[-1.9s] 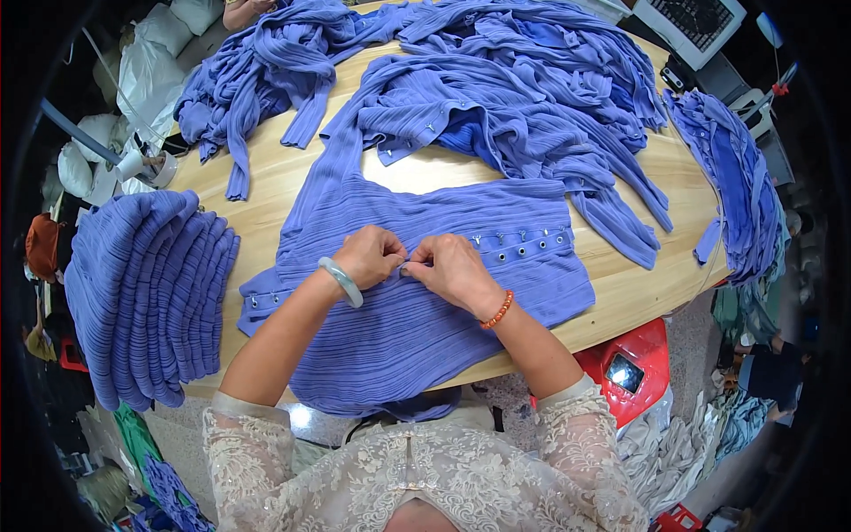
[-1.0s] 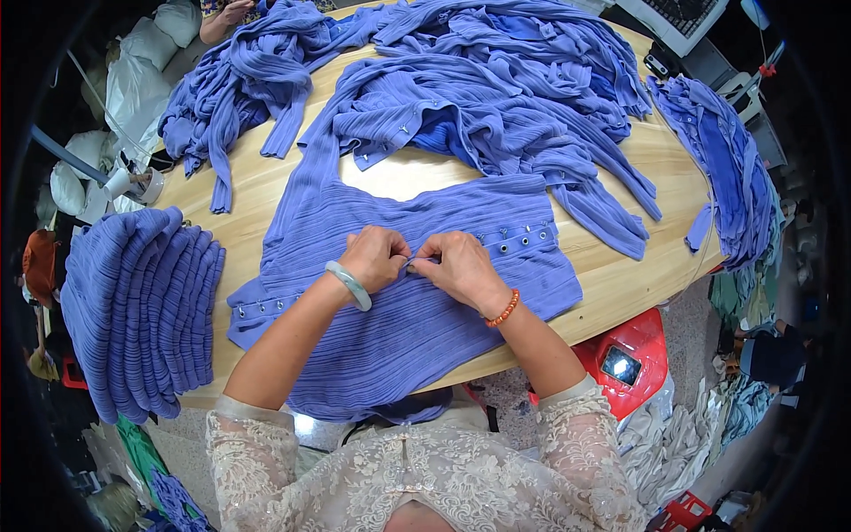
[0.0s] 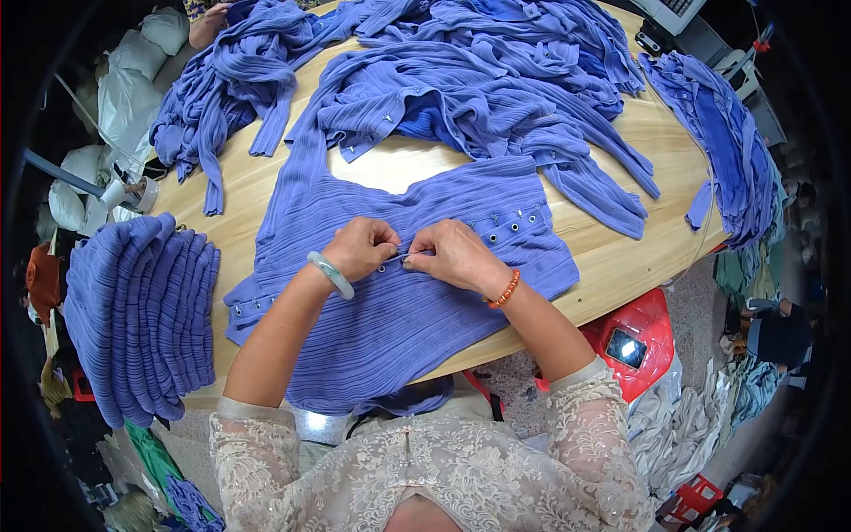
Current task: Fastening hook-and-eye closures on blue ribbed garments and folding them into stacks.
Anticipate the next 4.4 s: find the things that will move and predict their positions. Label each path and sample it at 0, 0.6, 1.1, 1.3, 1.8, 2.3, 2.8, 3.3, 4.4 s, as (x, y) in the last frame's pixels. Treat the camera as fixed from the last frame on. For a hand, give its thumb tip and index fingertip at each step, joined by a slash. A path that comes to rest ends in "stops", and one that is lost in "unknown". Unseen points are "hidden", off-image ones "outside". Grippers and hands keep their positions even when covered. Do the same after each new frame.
blue ribbed hook-front top: (399, 273) (402, 272) (411, 274) (414, 276) (412, 272) (409, 272) (421, 276) (423, 271) (429, 270)
left hand: (391, 249)/(392, 250) (392, 250)/(392, 251) (421, 245)/(420, 237) (420, 245)/(420, 246) (412, 243)/(412, 244) (415, 244)/(414, 246) (442, 243)/(435, 232) (441, 243)/(440, 242) (441, 241)/(437, 241)
right hand: (410, 263)/(420, 258) (428, 271)/(434, 264) (438, 259)/(442, 251) (432, 252)/(437, 244) (443, 258)/(453, 257) (430, 252)/(441, 248) (459, 261)/(464, 255) (453, 247)/(465, 242) (482, 262)/(485, 257)

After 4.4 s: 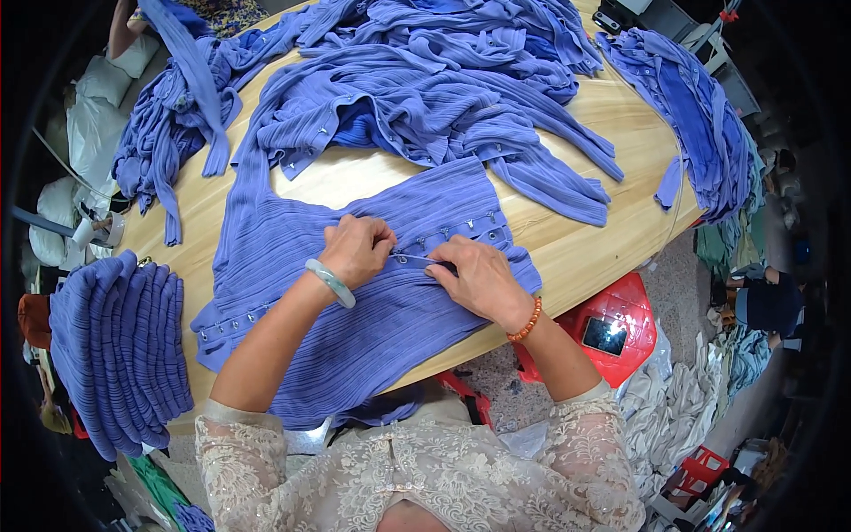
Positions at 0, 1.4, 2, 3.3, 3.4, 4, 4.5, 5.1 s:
blue ribbed hook-front top: (380, 281) (386, 282) (371, 257) (405, 282) (393, 274) (365, 249) (369, 245) (366, 271)
left hand: (390, 250)/(387, 249) (410, 245)/(408, 245) (438, 242)/(435, 237) (456, 240)/(450, 238) (451, 240)/(444, 238) (485, 235)/(474, 224) (477, 237)/(472, 231) (433, 280)/(444, 246)
right hand: (432, 268)/(436, 262) (450, 260)/(460, 251) (455, 251)/(461, 246) (471, 251)/(480, 251) (465, 250)/(476, 248) (501, 252)/(503, 247) (492, 245)/(501, 248) (508, 284)/(512, 258)

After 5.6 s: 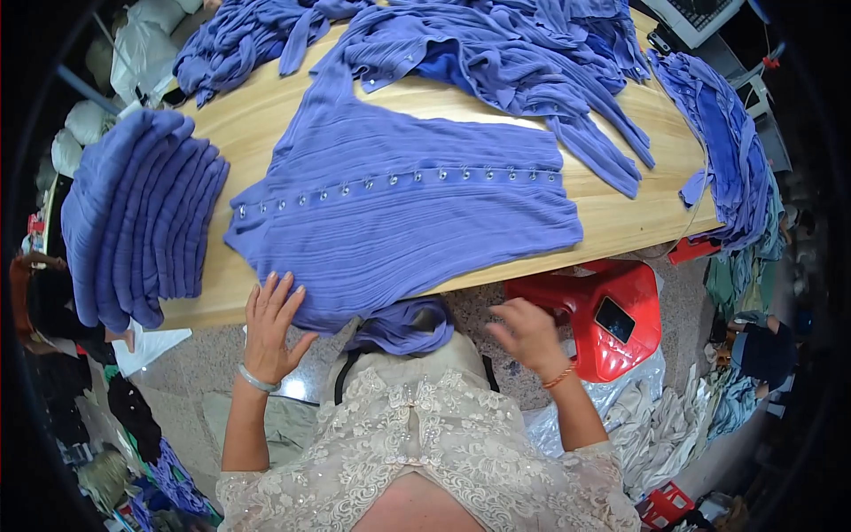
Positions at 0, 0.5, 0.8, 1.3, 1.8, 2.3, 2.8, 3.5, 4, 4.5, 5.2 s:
blue ribbed hook-front top: (392, 199) (376, 206) (389, 198) (418, 190) (424, 181) (420, 190) (399, 182) (403, 193) (390, 188) (412, 192) (428, 188)
left hand: (308, 333)/(301, 290) (296, 320)/(307, 296) (273, 279)/(280, 263) (299, 227)/(295, 226) (377, 266)/(365, 239) (375, 276)/(374, 266) (318, 194)/(310, 180) (293, 168)/(287, 154) (300, 208)/(307, 190) (324, 235)/(322, 201) (325, 241)/(324, 203)
right hand: (491, 328)/(494, 313) (462, 369)/(450, 356) (658, 283)/(637, 261) (681, 198)/(669, 181) (689, 162)/(678, 165) (488, 247)/(491, 209) (501, 180)/(507, 160) (487, 8)/(489, 8) (659, 13)/(652, 8) (678, 83)/(671, 81) (662, 101)/(670, 105)

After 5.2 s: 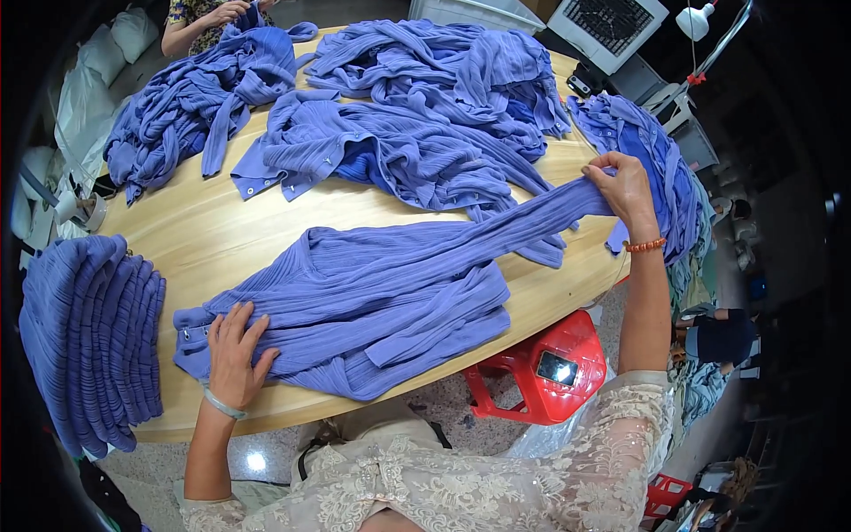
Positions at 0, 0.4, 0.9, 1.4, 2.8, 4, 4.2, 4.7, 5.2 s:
blue ribbed hook-front top: (359, 306) (356, 309) (331, 312) (333, 308) (431, 289) (272, 331) (275, 337) (295, 343) hidden
left hand: (270, 354)/(262, 319) (257, 368)/(244, 333) (214, 364)/(182, 339) (205, 347)/(193, 324) (380, 275)/(353, 262) (295, 409)/(291, 386) (291, 383)/(307, 364) (273, 354)/(287, 327) (31, 251)/(44, 228)
right hand: (586, 170)/(594, 171) (389, 213)/(392, 203) (353, 303)/(345, 267) (244, 384)/(207, 314) (443, 281)/(451, 252) (337, 375)/(298, 362) (344, 375)/(306, 372) (368, 374)/(321, 372) unknown

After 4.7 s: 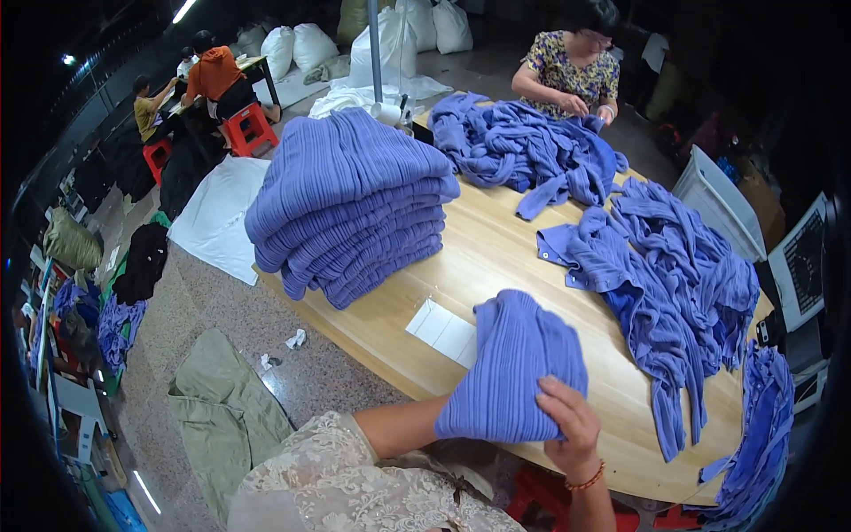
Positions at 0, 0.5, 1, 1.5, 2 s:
blue ribbed hook-front top: (516, 370) (359, 97) (330, 145) (344, 156) (367, 147)
left hand: (479, 363)/(500, 356) (360, 106)/(380, 108) (289, 137)/(304, 131) (327, 126)/(335, 105) (343, 137)/(342, 110)
right hand: (553, 422)/(541, 397) (408, 119)/(373, 96) (363, 179)/(330, 147) (359, 189)/(344, 149) (443, 154)/(435, 124)

